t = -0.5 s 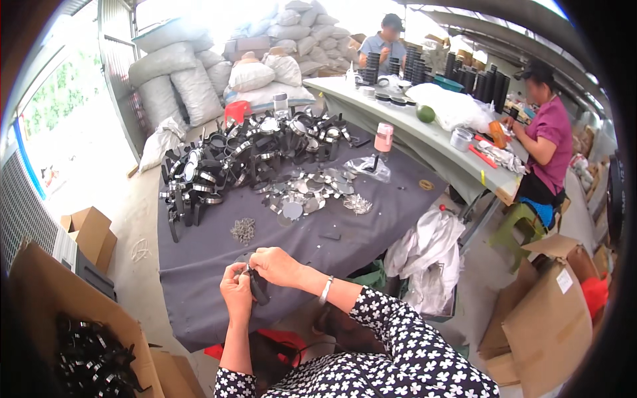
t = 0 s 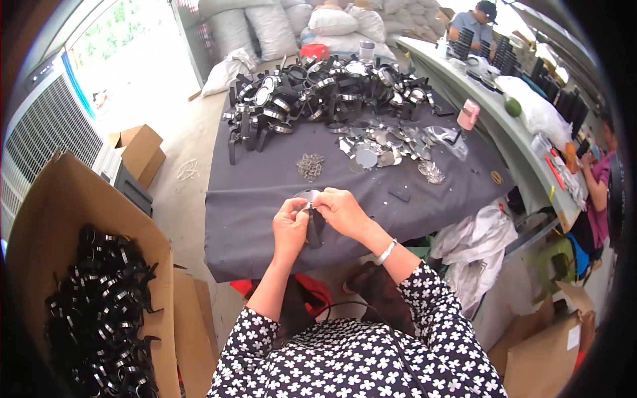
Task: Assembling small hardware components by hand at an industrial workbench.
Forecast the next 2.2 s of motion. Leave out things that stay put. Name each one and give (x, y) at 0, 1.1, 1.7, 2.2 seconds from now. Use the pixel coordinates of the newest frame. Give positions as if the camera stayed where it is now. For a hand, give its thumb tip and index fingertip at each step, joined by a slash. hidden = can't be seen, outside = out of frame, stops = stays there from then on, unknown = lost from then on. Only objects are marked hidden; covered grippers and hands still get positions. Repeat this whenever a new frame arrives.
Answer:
left hand: (305, 210)/(308, 203) (305, 207)/(308, 200) (305, 210)/(303, 203) (301, 218)/(301, 218)
right hand: (320, 205)/(317, 204) (316, 204)/(318, 196) (320, 210)/(328, 200) (391, 192)/(389, 187)

